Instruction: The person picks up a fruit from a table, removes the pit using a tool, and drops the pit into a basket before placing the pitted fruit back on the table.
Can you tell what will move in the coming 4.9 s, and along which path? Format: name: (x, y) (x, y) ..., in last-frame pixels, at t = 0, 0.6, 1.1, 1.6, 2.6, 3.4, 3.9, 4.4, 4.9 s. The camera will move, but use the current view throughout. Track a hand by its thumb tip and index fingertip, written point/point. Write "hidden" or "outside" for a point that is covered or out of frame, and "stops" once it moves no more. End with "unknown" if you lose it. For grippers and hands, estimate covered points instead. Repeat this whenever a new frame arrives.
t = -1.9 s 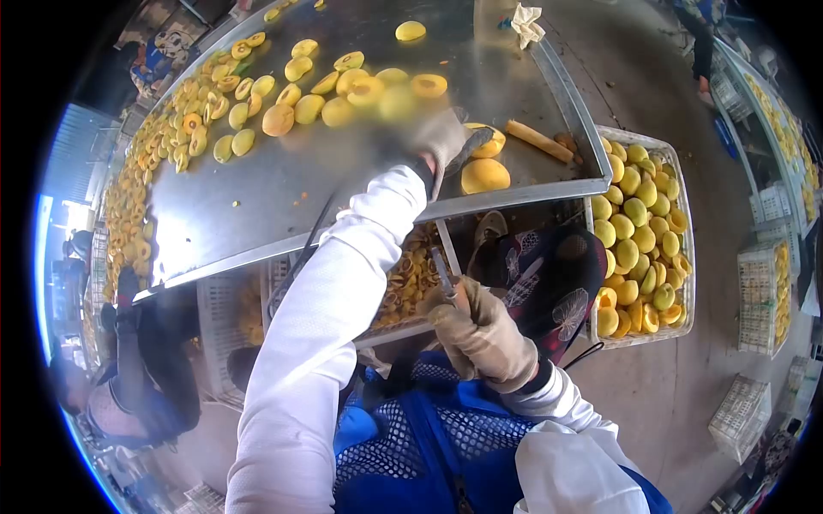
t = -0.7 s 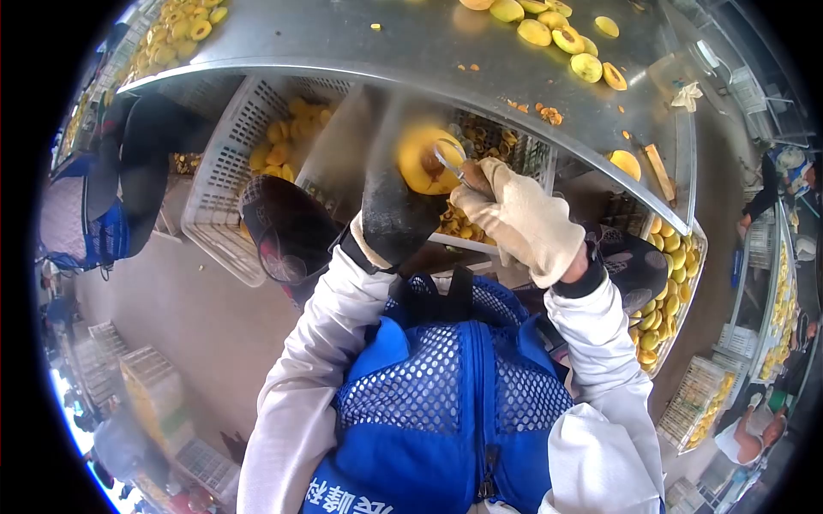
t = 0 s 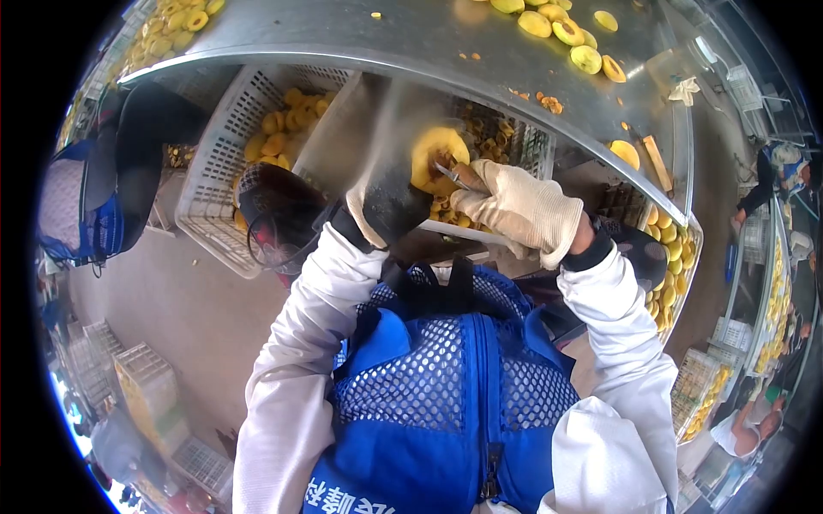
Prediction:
metal loop pitting tool: (459, 175) (465, 205) (479, 171) (596, 213) (598, 187) (422, 114) (380, 147) (399, 140) (419, 129)
yellow peach half: (438, 161) (444, 195) (440, 135) hidden hidden hidden hidden hidden hidden
yellow peach half: (624, 154) (624, 154) (624, 154) (624, 154) hidden (304, 158) (247, 221) (281, 205) (311, 196)
left hand: (457, 183)/(462, 152) (442, 199)/(461, 168) (449, 146)/(435, 93) (548, 79)/(548, 63) (526, 79)/(518, 74) (293, 183)/(290, 151) (281, 235)/(199, 212) (313, 213)/(244, 166) (330, 192)/(283, 144)
right hand: (453, 195)/(469, 182) (474, 227)/(481, 216) (495, 190)/(475, 209) (589, 226)/(582, 241) (578, 218)/(562, 223) (409, 156)/(393, 172) (378, 177)/(364, 198) (401, 176)/(380, 198) (421, 165)/(396, 185)

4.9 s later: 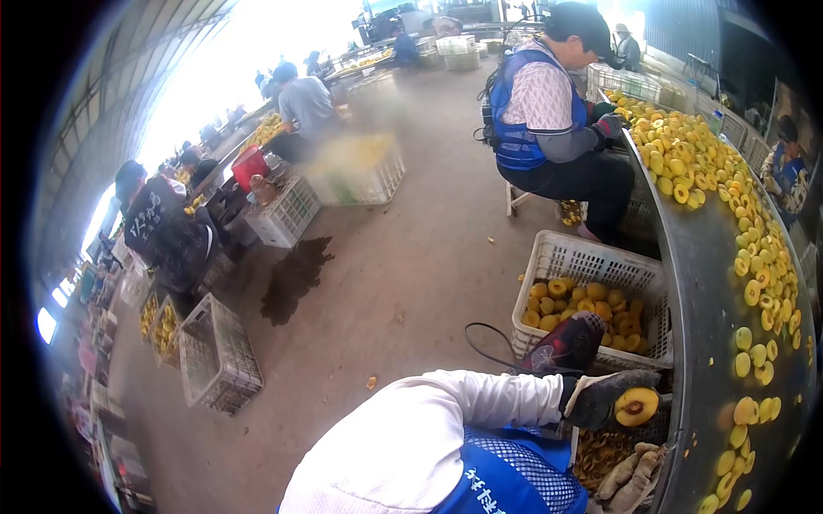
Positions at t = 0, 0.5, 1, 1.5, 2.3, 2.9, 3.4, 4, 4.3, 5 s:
metal loop pitting tool: (670, 446) (665, 453) (657, 465) (645, 457) (658, 461) (642, 449) (630, 457) (623, 460) (628, 467) (656, 481)
yellow peach half: (635, 406) (643, 413) (657, 425) (654, 435) (663, 441) (649, 434) (637, 442) (639, 446) (640, 456) (658, 350)
left hand: (638, 416)/(660, 385) (654, 415)/(670, 396) (657, 415)/(668, 414) (643, 453)/(670, 436) (655, 455)/(672, 439) (646, 445)/(666, 429) (626, 445)/(653, 441) (624, 447)/(654, 443) (624, 462)/(659, 459) (674, 340)/(676, 339)
right hand: (655, 453)/(642, 445) (654, 459)/(640, 451) (640, 471)/(636, 465) (635, 460)/(632, 467) (655, 455)/(643, 460) (636, 453)/(640, 458) (622, 463)/(630, 462) (612, 471)/(629, 462) (624, 480)/(610, 468) (635, 496)/(635, 496)

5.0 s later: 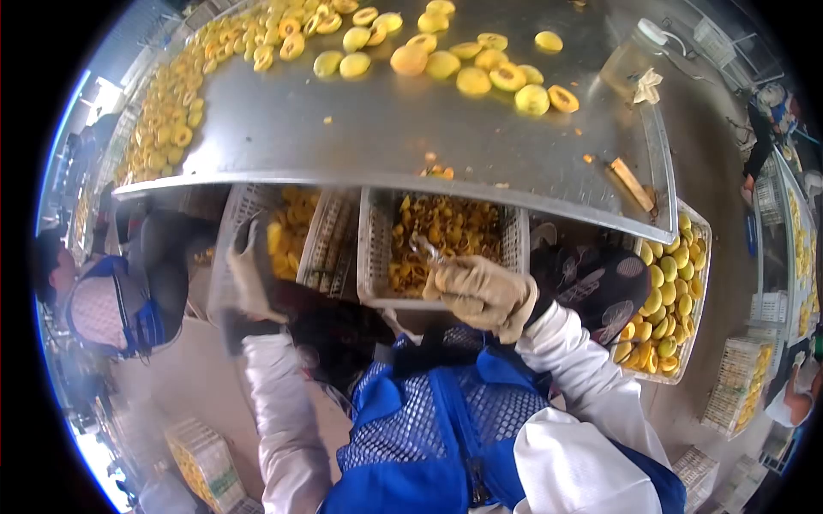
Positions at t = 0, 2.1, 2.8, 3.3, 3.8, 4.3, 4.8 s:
metal loop pitting tool: (428, 252) (489, 267) (453, 225) (450, 199) (420, 250) (417, 259) (427, 266)
yellow peach half with split pit: (441, 64) (398, 107) (397, 230) (416, 237) (395, 240) (390, 248) (407, 252)
left hand: (259, 218)/(264, 209) (388, 80)/(414, 84) (434, 248)/(390, 189) (420, 250)/(403, 212) (411, 248)/(387, 212) (403, 245)/(393, 216) (410, 265)/(411, 225)
right hand: (445, 285)/(443, 288) (479, 286)/(488, 299) (439, 246)/(445, 223) (434, 219)/(438, 213) (418, 274)/(436, 252) (413, 283)/(425, 256) (428, 294)/(449, 275)

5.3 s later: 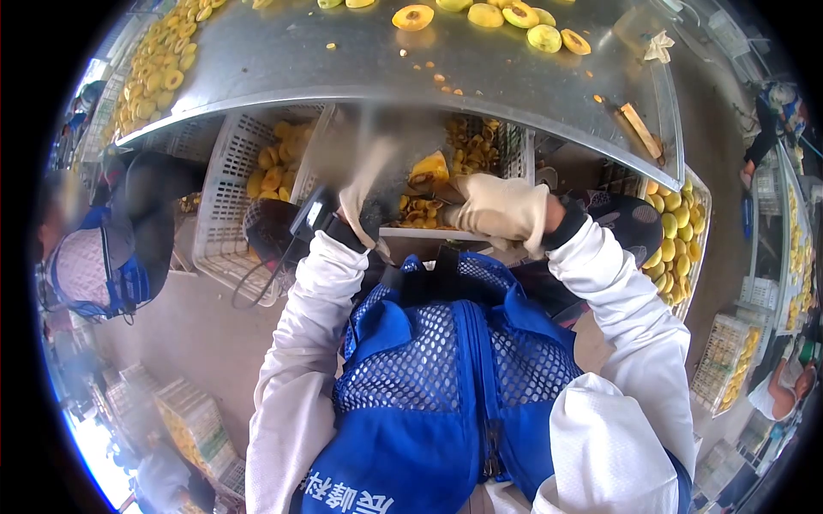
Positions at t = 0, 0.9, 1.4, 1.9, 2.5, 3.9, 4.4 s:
metal loop pitting tool: (441, 190) (456, 179) (471, 170) (488, 122) (445, 149) (445, 186) (441, 176)
orange-yellow peach half: (413, 17) (413, 17) (423, 32) (416, 78) (403, 153) (426, 171) (429, 151)
left hand: (403, 178)/(425, 139) (310, 58)/(309, 52) (428, 35)/(427, 24) (439, 86)/(437, 60) (434, 167)/(421, 131) (420, 189)/(437, 150) (445, 168)/(441, 125)
right hand: (462, 204)/(465, 203) (449, 196)/(456, 205) (465, 183)/(470, 193) (466, 127)/(465, 140) (439, 166)/(455, 170) (450, 209)/(456, 195) (455, 195)/(439, 208)

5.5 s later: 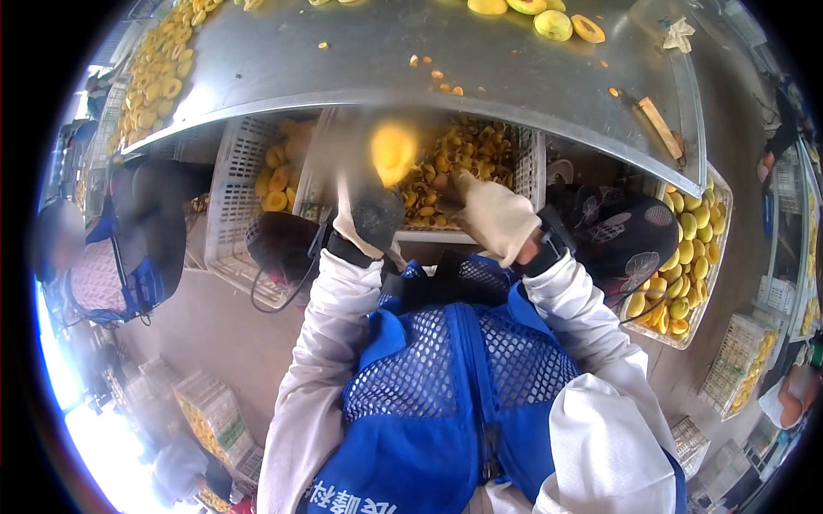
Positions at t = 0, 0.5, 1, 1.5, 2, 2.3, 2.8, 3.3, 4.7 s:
metal loop pitting tool: (446, 188) (458, 184) (493, 182) (534, 169) (481, 143) (433, 140) (440, 96) (411, 170) (429, 196)
orange-yellow peach half: (393, 150) (365, 156) hidden hidden hidden hidden hidden hidden hidden
greenish-yellow peach half: (553, 24) (553, 24) (553, 24) (544, 44) (394, 92) (380, 138) (411, 146) (380, 154) (400, 176)
left hand: (390, 172)/(384, 130) (356, 162)/(348, 123) (415, 21)/outside (545, 53)/(540, 24) (415, 125)/(378, 67) (420, 160)/(352, 97) (413, 164)/(405, 119) (388, 159)/(367, 120) (410, 175)/(394, 127)
right hand: (449, 204)/(450, 188) (470, 198)/(461, 179) (492, 196)/(502, 184) (527, 174)/(534, 169) (468, 170)/(477, 161) (421, 171)/(435, 157) (420, 120)/(426, 124) (413, 196)/(440, 179) (431, 216)/(447, 188)

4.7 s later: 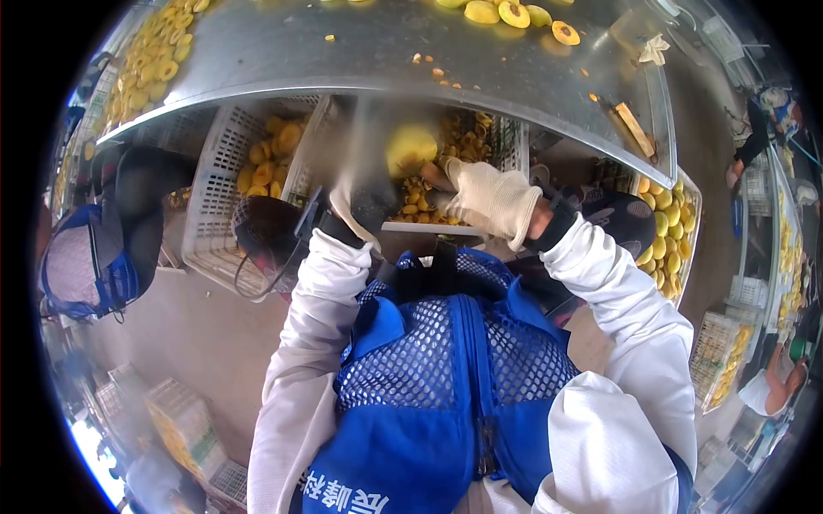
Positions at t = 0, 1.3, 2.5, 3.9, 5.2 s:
metal loop pitting tool: (432, 175) (437, 186) (441, 169) (461, 122) (439, 164)
greenish-yellow peach half: (411, 150) (418, 161) (260, 149) hidden hidden
yellow peach half: (481, 12) (481, 12) (481, 12) (401, 91) (418, 153)
left hand: (422, 148)/(410, 105) (445, 170)/(415, 118) (257, 140)/(245, 123) (439, 102)/(422, 71) (402, 152)/(412, 127)
right hand: (435, 192)/(447, 170) (446, 204)/(439, 224) (456, 185)/(465, 170) (471, 137)/(464, 138) (446, 197)/(455, 197)

